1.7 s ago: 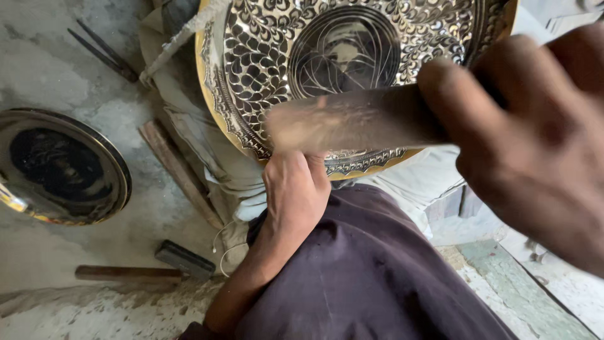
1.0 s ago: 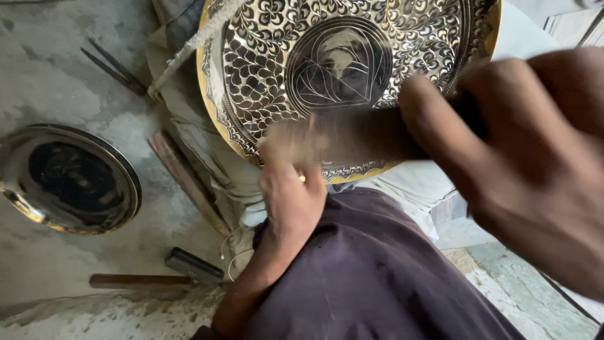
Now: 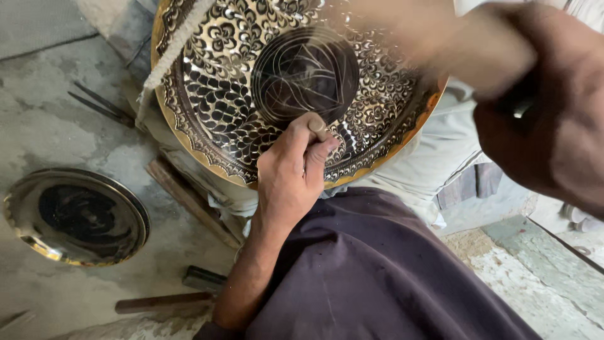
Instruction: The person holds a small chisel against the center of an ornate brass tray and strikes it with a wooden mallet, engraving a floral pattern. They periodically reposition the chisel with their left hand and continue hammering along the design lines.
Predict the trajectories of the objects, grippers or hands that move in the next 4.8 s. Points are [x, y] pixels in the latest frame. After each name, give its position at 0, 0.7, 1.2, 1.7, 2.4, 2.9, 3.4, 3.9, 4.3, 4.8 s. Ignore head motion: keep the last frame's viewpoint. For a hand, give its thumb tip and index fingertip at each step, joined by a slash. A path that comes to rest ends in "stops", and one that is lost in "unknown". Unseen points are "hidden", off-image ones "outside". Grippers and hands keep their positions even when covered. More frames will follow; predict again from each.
wooden mallet stick: [453, 42] [442, 42] [408, 100] [423, 87] [416, 102] [418, 111] [458, 80] [440, 59] [418, 70] [533, 40]
left hand: [330, 136]/[320, 128] [334, 138]/[324, 125] [336, 137]/[326, 128] [337, 138]/[328, 130] [338, 136]/[330, 125] [338, 136]/[332, 113] [336, 132]/[327, 110] [335, 130]/[324, 119] stops
right hand: [483, 88]/[449, 23] [479, 103]/[452, 55] [473, 102]/[438, 44] [466, 105]/[484, 60] [504, 119]/[483, 72] [505, 118]/[492, 92] [496, 96]/[475, 73] [531, 76]/[515, 49] [494, 83]/[461, 64] [492, 80]/[458, 49]

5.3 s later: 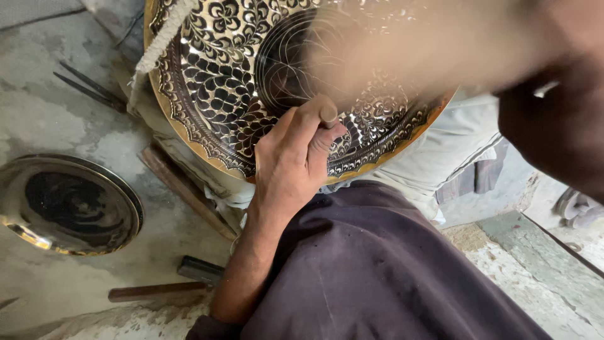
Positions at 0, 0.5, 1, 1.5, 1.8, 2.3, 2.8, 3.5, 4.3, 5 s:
wooden mallet stick: [453, 42] [421, 74] [475, 51] [421, 64] [460, 94] [539, 80] [405, 115] [498, 106] [435, 132] [437, 141]
small metal chisel: [328, 116] [332, 123] [331, 119] [322, 119] [336, 103] [214, 140] [210, 129] [154, 151] [329, 103] [341, 111]
left hand: [337, 121]/[331, 103] [339, 124]/[332, 98] [339, 125]/[333, 106] [333, 119]/[328, 107] [339, 110]/[332, 92] [227, 138]/[209, 122] [224, 127]/[210, 123] [171, 154]/[153, 139] [319, 123]/[335, 93] [315, 124]/[340, 104]
right hand: [512, 77]/[475, 38] [488, 75]/[477, 36] [508, 69]/[478, 41] [500, 103]/[480, 56] [488, 97]/[476, 73] [429, 77]/[436, 79] [359, 126]/[390, 95] [454, 121]/[451, 106] [409, 168]/[452, 124] [407, 173]/[454, 126]

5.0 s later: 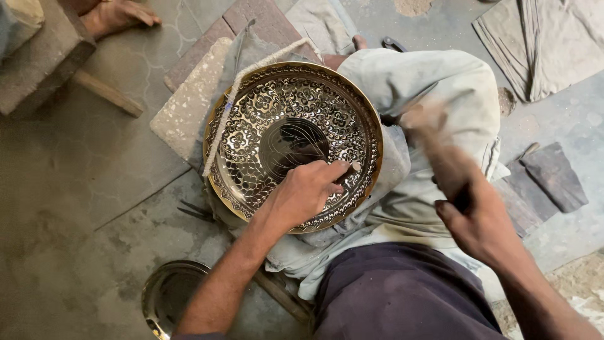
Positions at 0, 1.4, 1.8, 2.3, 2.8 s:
wooden mallet stick: [447, 166] [439, 196] [434, 208] [442, 210] [453, 211]
small metal chisel: [350, 170] [354, 178] [354, 177] [362, 183] [369, 182]
left hand: [335, 186]/[346, 165] [336, 192]/[345, 176] [335, 194]/[347, 178] [337, 193]/[357, 176] [332, 186]/[362, 174]
right hand: [438, 204]/[453, 148] [446, 226]/[444, 191] [445, 232]/[435, 186] [441, 251]/[461, 194] [452, 246]/[460, 205]

